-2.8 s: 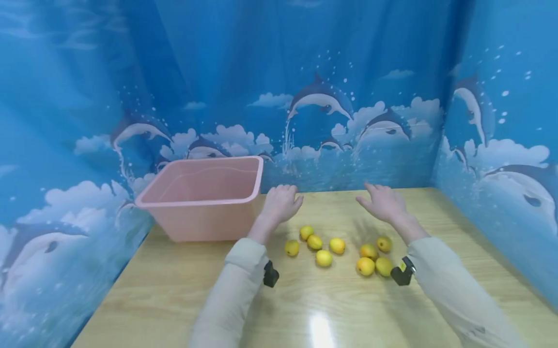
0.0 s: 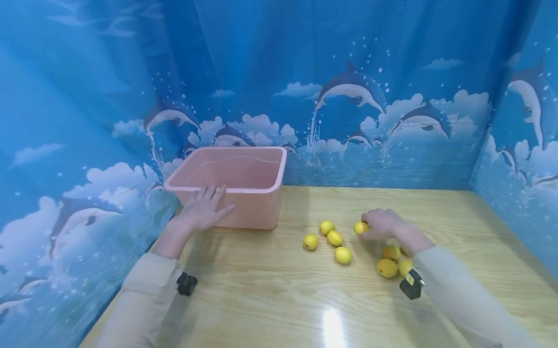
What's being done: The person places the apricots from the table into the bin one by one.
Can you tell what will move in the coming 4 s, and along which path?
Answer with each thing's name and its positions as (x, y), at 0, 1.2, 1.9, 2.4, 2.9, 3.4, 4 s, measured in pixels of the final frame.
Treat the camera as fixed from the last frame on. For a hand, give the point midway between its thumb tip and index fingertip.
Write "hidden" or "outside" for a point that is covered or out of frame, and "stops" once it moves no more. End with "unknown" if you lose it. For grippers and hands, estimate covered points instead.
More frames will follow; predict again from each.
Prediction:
yellow apricot: (361, 228) (350, 202) (323, 187) (303, 175) (276, 174) (264, 175) hidden
right hand: (361, 234) (349, 208) (323, 191) (302, 178) (275, 178) (262, 177) (273, 178)

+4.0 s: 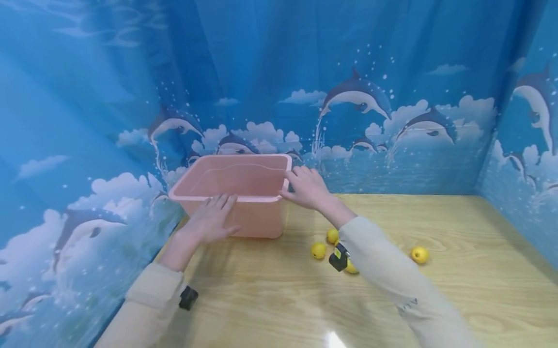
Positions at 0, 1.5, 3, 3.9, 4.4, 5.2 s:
yellow apricot: (319, 250) (318, 251) (318, 229) (305, 191) (291, 184) (267, 183)
right hand: (280, 185) (315, 248) (316, 232) (302, 195) (288, 189) (265, 185)

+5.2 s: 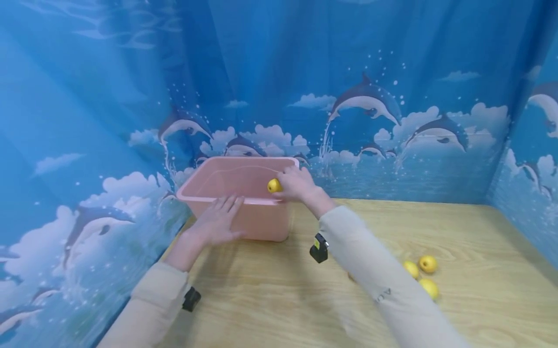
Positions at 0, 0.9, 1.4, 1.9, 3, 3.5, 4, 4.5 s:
yellow apricot: (341, 241) (341, 241) (341, 241) (341, 241) (341, 241) (340, 238) (332, 230) (323, 215)
right hand: (273, 188) (294, 195) (317, 216) (331, 230) (335, 240) (335, 237) (326, 231) (318, 218)

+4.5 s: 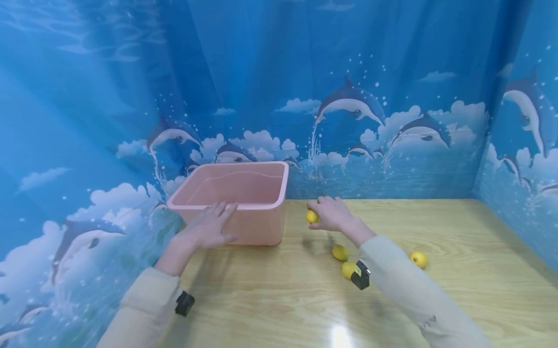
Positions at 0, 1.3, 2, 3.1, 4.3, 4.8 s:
yellow apricot: (312, 217) (268, 192) hidden hidden hidden hidden
yellow apricot: (350, 271) (350, 271) (350, 271) (350, 271) (347, 269) (336, 259)
right hand: (308, 220) (262, 194) (285, 198) (344, 258) (343, 270) (334, 261)

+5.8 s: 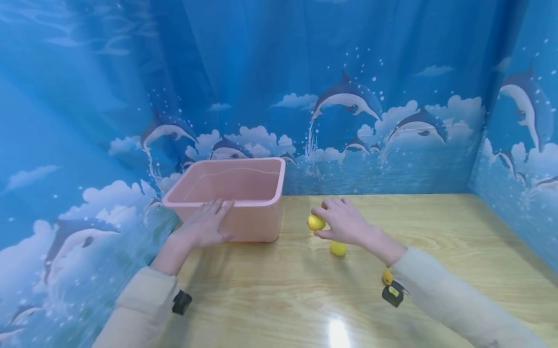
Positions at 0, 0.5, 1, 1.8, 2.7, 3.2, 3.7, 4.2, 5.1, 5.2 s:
yellow apricot: (316, 222) (304, 206) (289, 193) (267, 184) hidden hidden hidden hidden hidden hidden
right hand: (313, 226) (301, 210) (285, 196) (263, 186) (265, 185) (289, 194) (313, 213) (327, 229) (337, 248) (338, 249)

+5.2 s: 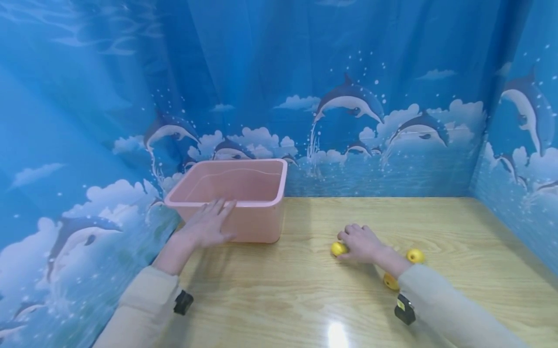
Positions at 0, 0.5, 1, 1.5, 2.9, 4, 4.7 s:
yellow apricot: (338, 249) (338, 249) (337, 242) (331, 231) (299, 198) (262, 188) hidden
right hand: (339, 250) (338, 252) (335, 245) (329, 235) (295, 201) (259, 190) (258, 190)

